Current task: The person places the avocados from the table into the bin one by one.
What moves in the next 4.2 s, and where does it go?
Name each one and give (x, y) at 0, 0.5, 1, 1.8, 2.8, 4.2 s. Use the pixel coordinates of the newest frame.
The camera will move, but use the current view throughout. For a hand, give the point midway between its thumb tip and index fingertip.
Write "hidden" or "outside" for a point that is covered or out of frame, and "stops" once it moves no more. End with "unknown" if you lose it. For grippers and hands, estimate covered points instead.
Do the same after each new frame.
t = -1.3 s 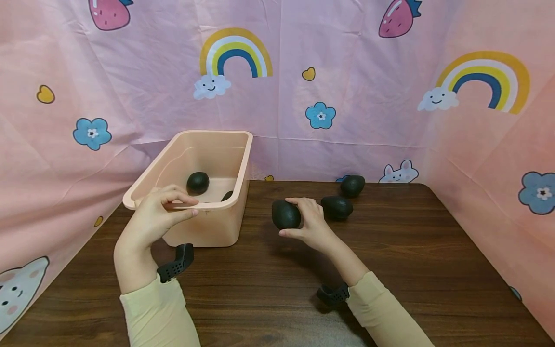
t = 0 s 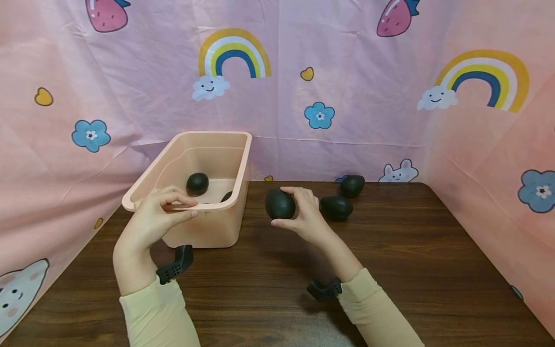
dark green avocado: (280, 204) (276, 199) (270, 193) (249, 187) (230, 180) (217, 183)
right hand: (267, 205) (263, 200) (256, 196) (236, 189) (217, 182) (205, 183)

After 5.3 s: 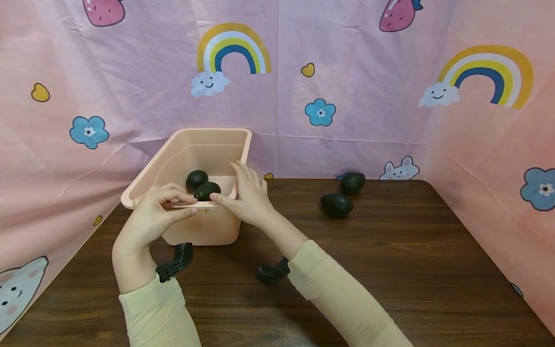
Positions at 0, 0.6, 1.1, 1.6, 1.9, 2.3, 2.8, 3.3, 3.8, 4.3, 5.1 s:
right hand: (213, 177) (216, 178) (227, 181) (244, 179) (254, 179) (266, 178) (282, 181) (296, 179) (310, 177) (321, 179) (330, 186)

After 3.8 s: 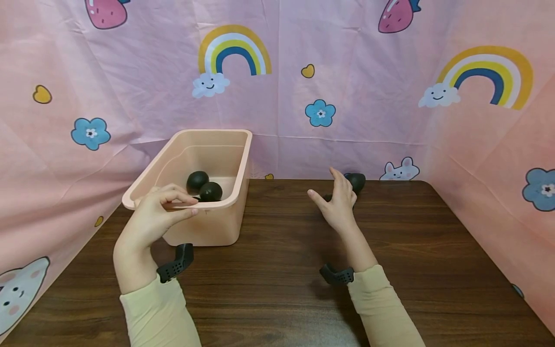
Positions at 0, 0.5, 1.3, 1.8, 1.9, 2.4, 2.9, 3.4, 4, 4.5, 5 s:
right hand: (310, 178) (321, 179) (330, 186) (331, 191) (331, 192) (330, 195) stops

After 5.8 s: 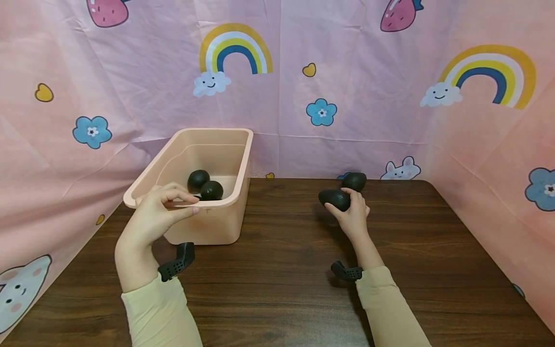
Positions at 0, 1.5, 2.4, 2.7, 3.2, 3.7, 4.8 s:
dark green avocado: (335, 200) (332, 189) (325, 181) (316, 179) (299, 181) (282, 176) (254, 172)
right hand: (325, 196) (319, 184) (312, 176) (304, 175) (286, 176) (268, 173) (239, 169)

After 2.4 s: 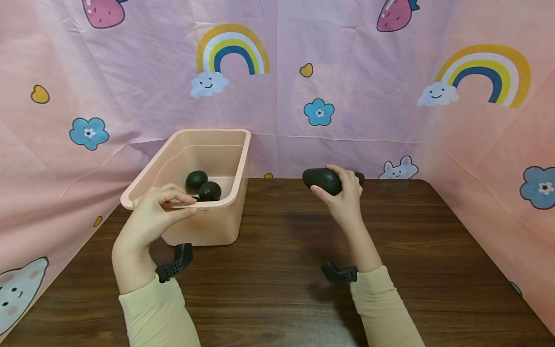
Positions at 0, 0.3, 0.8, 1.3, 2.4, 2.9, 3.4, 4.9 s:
dark green avocado: (323, 181) (314, 179) (297, 181) (279, 177) (251, 172) (241, 168) (229, 167) (214, 175)
right hand: (309, 176) (301, 175) (284, 176) (266, 173) (236, 169) (227, 165) (214, 165) (202, 169)

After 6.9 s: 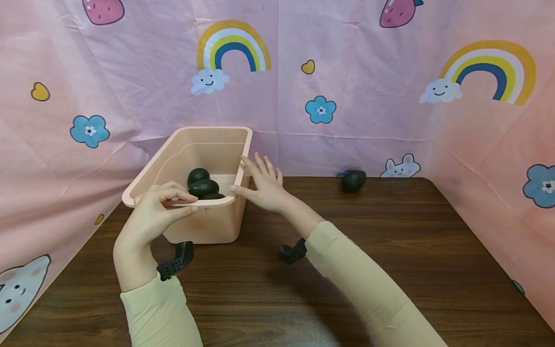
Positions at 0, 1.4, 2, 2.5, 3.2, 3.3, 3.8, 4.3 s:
right hand: (227, 170) (270, 170) (285, 170) (297, 170) (315, 171) (318, 172) (327, 173) (337, 176)

